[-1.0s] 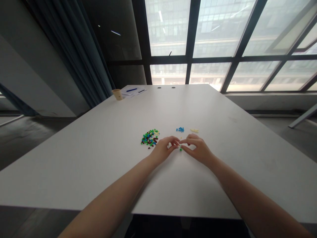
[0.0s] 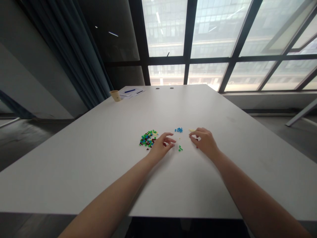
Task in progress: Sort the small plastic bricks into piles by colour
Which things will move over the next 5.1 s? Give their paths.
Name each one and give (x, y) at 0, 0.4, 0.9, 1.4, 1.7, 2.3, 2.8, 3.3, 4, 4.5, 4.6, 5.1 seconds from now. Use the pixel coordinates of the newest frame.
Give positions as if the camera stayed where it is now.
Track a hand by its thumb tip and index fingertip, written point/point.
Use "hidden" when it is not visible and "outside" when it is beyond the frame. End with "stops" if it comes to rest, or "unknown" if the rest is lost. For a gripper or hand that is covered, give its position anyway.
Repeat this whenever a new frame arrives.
small cream brick: (190, 135) (196, 133) hidden hidden hidden hidden hidden hidden hidden hidden hidden hidden
small green brick: hidden hidden hidden hidden hidden (175, 140) (178, 142) (182, 141) (183, 150) stops
left hand: (175, 144)/(174, 136) (175, 145)/(175, 137) (152, 130)/(153, 128) (156, 136)/(155, 137) (157, 138)/(156, 139) (174, 141)/(177, 139) (177, 144)/(177, 143) (168, 137)/(170, 137) (150, 133)/(153, 132) (152, 134)/(153, 134) (152, 134)/(153, 134) (160, 135)/(161, 135)
right hand: (192, 137)/(190, 138) (199, 134)/(197, 134) (201, 135)/(197, 135) (204, 132)/(198, 130) (201, 133)/(196, 131) (182, 143)/(179, 140) (181, 144)/(178, 142) (184, 143)/(183, 142) (185, 150)/(185, 152) (192, 139)/(191, 143) (192, 139)/(192, 142) (201, 131)/(200, 134)

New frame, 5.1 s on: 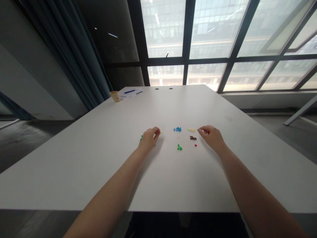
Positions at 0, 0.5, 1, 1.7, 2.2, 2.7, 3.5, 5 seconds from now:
long cream brick: (161, 133) (175, 139) (199, 128) (196, 131) hidden hidden hidden hidden
long cream brick: hidden hidden hidden hidden hidden (158, 133) (189, 131) (197, 131)
left hand: (159, 134)/(161, 134) (172, 140)/(173, 138) (165, 135)/(164, 128) (151, 130)/(153, 124) (156, 135)/(157, 135) (159, 133)/(159, 134) (173, 141)/(174, 138) (177, 143)/(177, 141)
right hand: (199, 130)/(199, 133) (179, 143)/(178, 140) (200, 130)/(200, 130) (199, 132)/(198, 132) (198, 131)/(196, 131) (197, 130)/(195, 131) (192, 133)/(191, 134) (199, 132)/(198, 131)

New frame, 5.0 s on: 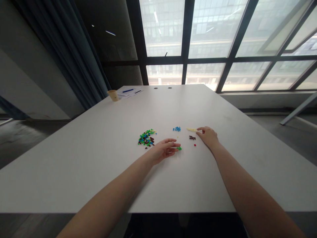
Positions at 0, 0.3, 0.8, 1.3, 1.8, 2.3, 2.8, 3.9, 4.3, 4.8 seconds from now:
small cream brick: hidden hidden hidden hidden (155, 132) (172, 139) (175, 141) (196, 132) (196, 132) hidden
left hand: (176, 143)/(176, 141) (153, 129)/(154, 127) (154, 134)/(156, 134) (154, 135)/(155, 135) (155, 132)/(157, 133) (173, 139)/(170, 139) (175, 141)/(173, 141) (169, 138)/(170, 137) (156, 130)/(157, 128) (153, 134)/(156, 133)
right hand: (198, 132)/(198, 131) (200, 133)/(198, 133) (199, 132)/(198, 132) (198, 132)/(197, 132) (197, 132)/(196, 133) (182, 140)/(179, 138) (178, 143)/(175, 140) (202, 132)/(201, 132) (201, 134)/(199, 133) (200, 133)/(198, 131)

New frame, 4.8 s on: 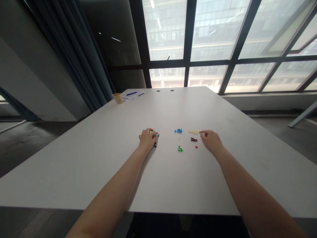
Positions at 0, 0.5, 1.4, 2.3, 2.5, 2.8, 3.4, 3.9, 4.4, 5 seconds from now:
small blue brick: hidden hidden (170, 137) (176, 143) (178, 140) (184, 131) hidden hidden hidden hidden
left hand: (155, 135)/(158, 134) (157, 137)/(158, 138) (169, 138)/(169, 136) (177, 143)/(173, 138) (171, 138)/(168, 137) (157, 131)/(156, 130) (152, 132)/(155, 130) (157, 136)/(159, 137) (173, 140)/(171, 137) (176, 143)/(172, 138)
right hand: (202, 135)/(199, 133) (200, 135)/(197, 134) (191, 137)/(186, 136) (178, 145)/(175, 145) (180, 141)/(178, 141) (185, 131)/(185, 132) (196, 130)/(195, 131) (198, 132)/(196, 132) (188, 136)/(185, 137) (181, 144)/(178, 143)

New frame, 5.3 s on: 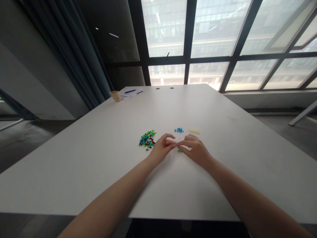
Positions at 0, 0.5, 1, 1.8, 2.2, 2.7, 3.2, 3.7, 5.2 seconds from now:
tiny yellow brick: (177, 145) (181, 140) stops
small cream brick: hidden hidden hidden hidden (162, 134) (176, 147) (178, 147) (195, 130) hidden
left hand: (177, 145)/(174, 139) (163, 135)/(162, 130) (153, 130)/(154, 127) (157, 136)/(158, 135) (161, 135)/(163, 136) (177, 146)/(175, 142) (177, 146)/(176, 142) (174, 141)/(176, 140) (156, 135)/(157, 134)
right hand: (180, 146)/(177, 146) (183, 139)/(182, 140) (186, 141)/(181, 141) (201, 133)/(196, 131) (202, 132)/(196, 130) (203, 132)/(197, 130) (182, 146)/(179, 141) (197, 131)/(196, 131) (204, 132)/(202, 133)

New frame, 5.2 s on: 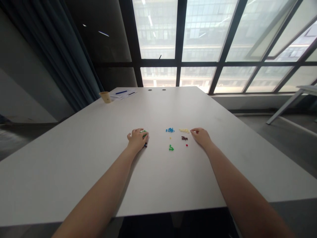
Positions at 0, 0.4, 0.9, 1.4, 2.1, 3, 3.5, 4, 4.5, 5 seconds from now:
small cream brick: hidden hidden (166, 142) (168, 143) (180, 131) hidden hidden hidden hidden hidden
left hand: (147, 136)/(148, 135) (146, 136)/(148, 136) (166, 141)/(163, 139) (167, 143)/(164, 140) (168, 143)/(167, 141) (157, 135)/(156, 131) (143, 129)/(141, 125) (144, 135)/(146, 134) (148, 136)/(149, 136) (153, 134)/(155, 134)
right hand: (192, 131)/(191, 132) (191, 131)/(190, 132) (188, 131)/(186, 131) (177, 137)/(173, 136) (183, 133)/(182, 133) (196, 133)/(192, 132) (195, 133)/(190, 132) (195, 130)/(191, 129) (193, 131)/(190, 129) (191, 131)/(188, 129)

